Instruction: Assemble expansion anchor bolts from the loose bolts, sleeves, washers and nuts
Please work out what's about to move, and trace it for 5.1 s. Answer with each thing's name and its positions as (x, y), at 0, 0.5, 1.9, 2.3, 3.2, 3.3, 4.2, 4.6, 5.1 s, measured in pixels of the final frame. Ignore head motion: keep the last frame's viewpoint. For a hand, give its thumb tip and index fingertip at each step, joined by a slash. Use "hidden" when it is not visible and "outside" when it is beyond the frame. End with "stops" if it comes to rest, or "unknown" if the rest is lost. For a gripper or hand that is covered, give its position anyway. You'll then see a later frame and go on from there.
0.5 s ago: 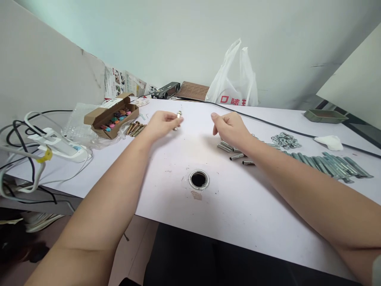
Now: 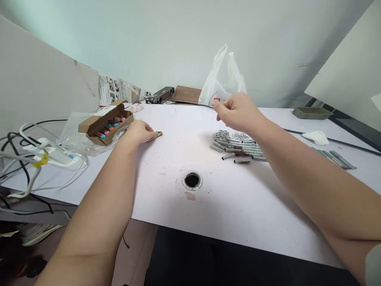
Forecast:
silver anchor bolt: hidden hidden hidden hidden (227, 155) (220, 160) (217, 152) (218, 152) (220, 151)
silver expansion sleeve: hidden hidden hidden hidden hidden hidden (227, 150) (227, 146) (231, 142)
left hand: (162, 135)/(155, 137) (166, 132)/(166, 131) (189, 135)/(185, 138) (190, 137)/(186, 140) (229, 151)/(229, 151) (228, 154)/(228, 154) (219, 152)/(218, 150) (221, 153)/(222, 150) (225, 154)/(223, 151)
right hand: (212, 104)/(222, 121) (218, 146)/(222, 143) (280, 151)/(295, 153) (275, 157)/(289, 156) (228, 154)/(229, 158) (222, 158)/(221, 161) (236, 155)/(232, 155) (227, 149)/(222, 146) (231, 144)/(226, 142)

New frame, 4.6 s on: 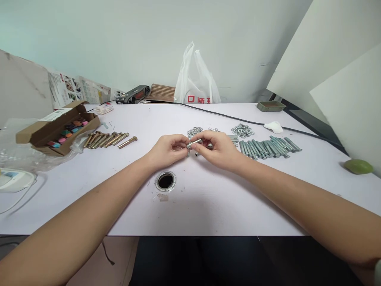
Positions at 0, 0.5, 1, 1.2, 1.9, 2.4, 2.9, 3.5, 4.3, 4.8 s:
silver anchor bolt: (188, 150) (190, 148) (190, 147) (189, 147) (188, 146) (188, 147) (185, 145) (184, 143) (180, 143) (180, 143)
silver expansion sleeve: (194, 143) (197, 139) (197, 138) (193, 139) (188, 149) (188, 149) (185, 147) (184, 146) (180, 146) (180, 146)
left hand: (191, 150)/(193, 148) (194, 151)/(194, 148) (193, 151)/(193, 148) (192, 150)/(193, 150) (189, 157)/(192, 153) (192, 155)/(192, 155) (189, 154)/(187, 154) (188, 152)/(185, 152) (185, 153)/(182, 153) (184, 152)/(182, 152)
right hand: (193, 146)/(190, 144) (197, 141)/(193, 140) (194, 140)/(193, 143) (190, 144)/(188, 145) (222, 130)/(220, 130) (213, 133)/(216, 134) (213, 132)/(217, 134) (206, 129)/(210, 134) (198, 128)/(208, 131) (198, 132)/(203, 134)

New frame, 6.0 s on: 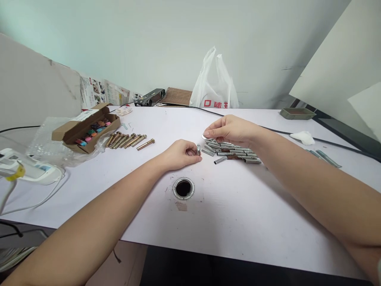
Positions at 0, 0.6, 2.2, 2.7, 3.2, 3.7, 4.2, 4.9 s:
silver washer: (205, 137) (199, 147) (193, 145) stops
right hand: (205, 137)/(206, 137) (199, 146)/(203, 148) (252, 139)/(254, 135) (259, 136)/(264, 133) unknown

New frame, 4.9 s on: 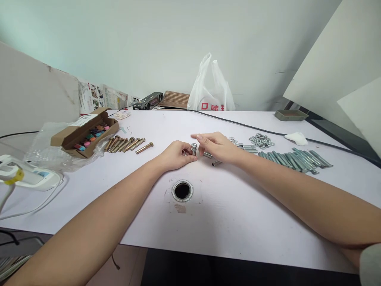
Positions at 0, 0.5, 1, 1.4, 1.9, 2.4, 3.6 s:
silver anchor bolt: (194, 150) (194, 150) (195, 150) (195, 150) (195, 150) (179, 140) (146, 142)
silver expansion sleeve: (194, 153) (194, 153) (195, 153) (195, 153) (195, 154) (178, 142) hidden
silver washer: (194, 149) (195, 149) (195, 149) (196, 149) (195, 150) (180, 138) hidden
silver hex nut: (194, 145) (195, 146) (196, 147) (195, 146) (195, 147) (180, 137) (149, 140)
left hand: (199, 159)/(195, 159) (199, 158)/(195, 159) (200, 158)/(190, 160) (200, 159)/(194, 159) (199, 159)/(195, 159) (181, 148)/(175, 149) (147, 149)/(137, 148)
right hand: (198, 136)/(204, 153) (195, 151)/(192, 151) (193, 154)/(194, 146) (200, 141)/(201, 147) (206, 133)/(197, 145) (208, 136)/(214, 154) (251, 146)/(261, 141)

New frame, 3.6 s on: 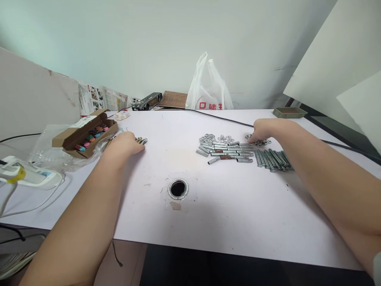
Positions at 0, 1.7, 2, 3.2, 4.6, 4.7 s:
silver expansion sleeve: hidden hidden hidden (240, 136) (188, 145) (187, 144)
left hand: (144, 149)/(135, 148) (194, 158)/(192, 162) (191, 156)/(192, 154) (195, 159)/(195, 151) (192, 153)/(188, 148) (191, 152)/(188, 147)
right hand: (247, 144)/(257, 139) (197, 134)/(199, 130) unknown

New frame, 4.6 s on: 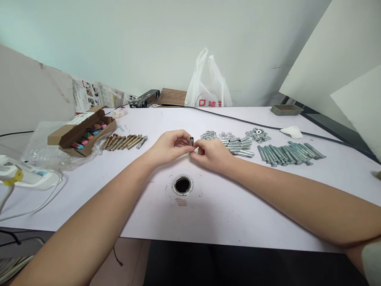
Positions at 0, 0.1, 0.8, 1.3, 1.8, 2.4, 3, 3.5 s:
silver washer: hidden hidden hidden (208, 125) (189, 139) (188, 142) stops
left hand: (196, 149)/(192, 144) (196, 148)/(191, 143) (195, 149)/(191, 146) (192, 153)/(187, 152) (192, 153)/(186, 152) (192, 155)/(187, 152) (195, 148)/(191, 147) (194, 148)/(191, 148)
right hand: (194, 153)/(195, 154) (195, 153)/(194, 152) (214, 128)/(214, 133) (208, 126)/(208, 129) (187, 137)/(189, 141) (223, 137)/(228, 136) (211, 130)/(216, 131) (222, 133)/(224, 133)

